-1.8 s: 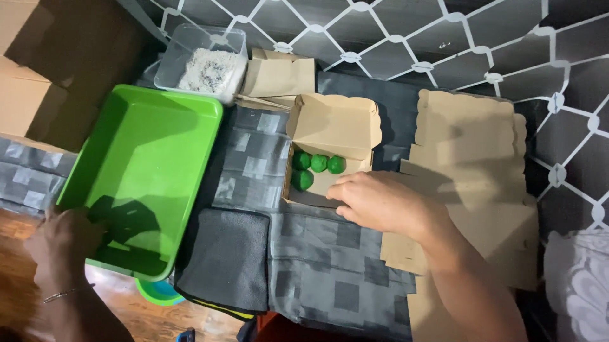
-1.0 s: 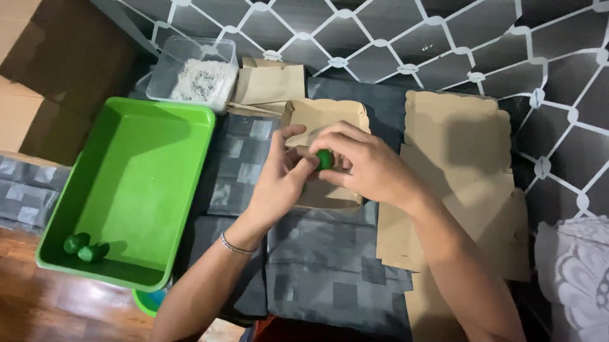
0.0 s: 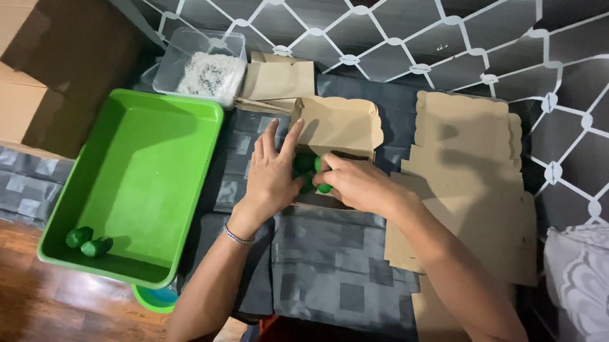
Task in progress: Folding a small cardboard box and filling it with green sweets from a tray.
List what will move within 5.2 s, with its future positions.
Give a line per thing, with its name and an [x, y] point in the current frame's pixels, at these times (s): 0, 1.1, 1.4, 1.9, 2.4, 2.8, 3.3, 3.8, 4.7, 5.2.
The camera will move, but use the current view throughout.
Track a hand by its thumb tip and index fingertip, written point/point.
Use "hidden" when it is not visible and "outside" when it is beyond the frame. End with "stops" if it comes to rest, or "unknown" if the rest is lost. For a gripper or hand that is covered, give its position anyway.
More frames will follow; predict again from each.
green round sweet: [94, 248] [94, 248] [101, 235] [111, 216] [346, 170] [350, 178] [338, 181] stops
left hand: [302, 183]/[299, 122] [220, 168]/[203, 142] [116, 238]/[93, 235] [125, 218]/[117, 198] [334, 174]/[343, 156] [325, 170]/[326, 153] [318, 183]/[303, 139] [320, 184]/[303, 139] [104, 228]/[86, 220] [113, 222]/[94, 231]
right hand: [327, 190]/[331, 188] [340, 174]/[348, 186] [348, 172]/[365, 182] [351, 168]/[352, 177] [352, 179]/[336, 147] [349, 188]/[354, 178] [347, 187]/[339, 181] [346, 185]/[338, 178] [364, 166]/[365, 176] [361, 161]/[362, 172]

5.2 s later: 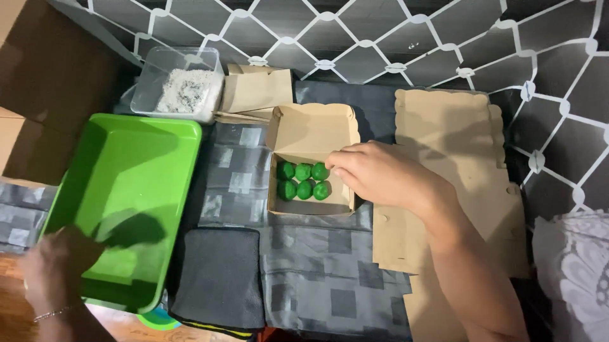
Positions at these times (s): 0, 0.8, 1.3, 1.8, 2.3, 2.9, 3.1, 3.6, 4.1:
green round sweet: hidden [320, 154] [335, 184] stops
left hand: [102, 246]/[83, 257] [317, 166]/[309, 127] [313, 181]/[314, 158] [315, 192]/[313, 173] [313, 196]/[315, 171] [282, 176]/[280, 152] [284, 181]/[280, 150] [281, 190]/[278, 180] [281, 186]/[277, 174]
right hand: [338, 168]/[341, 178] [328, 171]/[311, 138] [343, 182]/[343, 183] [346, 177]/[343, 174] [345, 179]/[338, 178] [275, 134]/[271, 136] [210, 105]/[208, 109] [205, 98]/[203, 99] [194, 84]/[194, 97]

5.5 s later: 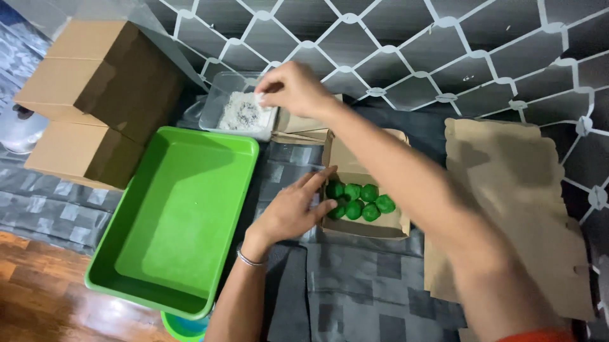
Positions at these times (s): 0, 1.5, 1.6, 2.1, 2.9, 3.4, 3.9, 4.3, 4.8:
pinch of grated coconut: [260, 98] [341, 221] [343, 221] hidden hidden hidden hidden hidden hidden
left hand: [333, 203]/[335, 166] [326, 207]/[329, 173] [325, 207]/[329, 172] [325, 207]/[328, 173] [324, 206]/[327, 173] [324, 204]/[328, 171] [324, 205]/[328, 171] [326, 206]/[329, 174] [327, 206]/[325, 193]
right hand: [260, 103]/[255, 96] [346, 217]/[341, 225] [349, 215]/[342, 224] [343, 224]/[341, 229] [344, 217]/[358, 224] [356, 213]/[360, 222] [327, 158]/[326, 161] [259, 107]/[255, 107] [260, 104]/[260, 109]

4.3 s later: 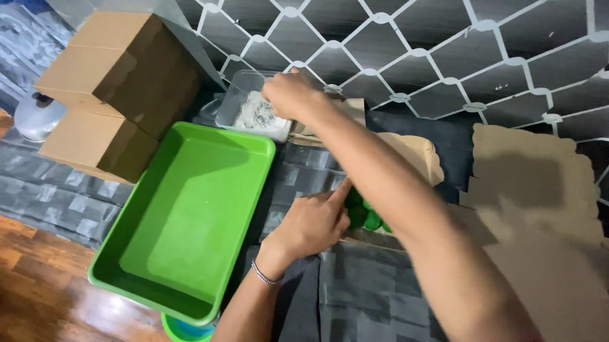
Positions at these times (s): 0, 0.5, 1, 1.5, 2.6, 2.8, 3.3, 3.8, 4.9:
pinch of grated coconut: hidden hidden hidden hidden [269, 104] [283, 104] [406, 222] hidden hidden
left hand: [344, 215]/[348, 182] [346, 215]/[343, 201] [341, 216]/[347, 178] [339, 215]/[346, 176] [342, 213]/[350, 176] [342, 213]/[352, 176] [344, 220]/[351, 181] [346, 217]/[352, 180] [367, 220]/[348, 175]
right hand: [277, 109]/[272, 108] [277, 106]/[277, 111] [284, 118]/[280, 118] [285, 121]/[276, 121] [269, 104]/[265, 100] [283, 106]/[278, 101] [407, 220]/[398, 221] [414, 238]/[407, 249] [392, 246]/[399, 243]

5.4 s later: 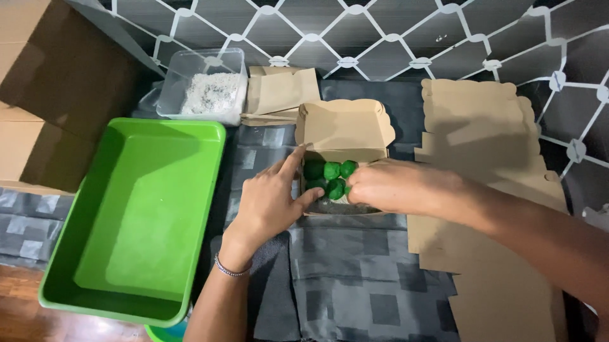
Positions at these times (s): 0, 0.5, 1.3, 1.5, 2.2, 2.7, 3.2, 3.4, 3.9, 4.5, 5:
pinch of grated coconut: hidden hidden hidden hidden hidden hidden [203, 101] [202, 92] [333, 174] [344, 207] hidden
left hand: [316, 193]/[301, 146] [312, 183]/[297, 152] [310, 187]/[316, 167] [305, 175]/[301, 156] [307, 192]/[294, 180] [307, 193]/[296, 174] [309, 191]/[293, 184] [309, 190]/[293, 178] [303, 190]/[291, 166] [321, 223]/[311, 165] [318, 211]/[308, 163]
right hand: [358, 204]/[365, 203] [362, 207]/[366, 204] [352, 203]/[358, 201] [343, 207]/[348, 204] [226, 113]/[210, 116] [227, 108]/[223, 107] [203, 101]/[203, 105] [202, 95]/[198, 90] [343, 180]/[330, 179] [350, 194]/[350, 207] [353, 196]/[355, 214]

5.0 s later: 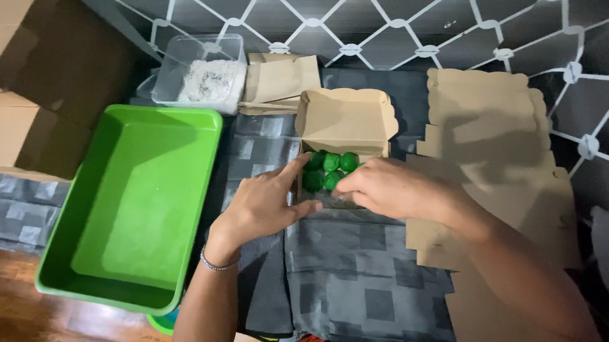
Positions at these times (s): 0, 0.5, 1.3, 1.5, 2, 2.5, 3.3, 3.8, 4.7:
left hand: [314, 205]/[305, 155] [315, 188]/[305, 150] [308, 177]/[304, 149] [307, 177]/[305, 151] [296, 175]/[306, 149] [270, 237]/[273, 165] [268, 234]/[274, 159] [268, 230]/[274, 160] [268, 237]/[279, 160]
right hand: [350, 190]/[353, 209] [354, 192]/[349, 201] [351, 193]/[346, 205] [354, 193]/[352, 201] [352, 186]/[340, 190] [308, 256]/[308, 250] outside [227, 326]/[218, 278] outside

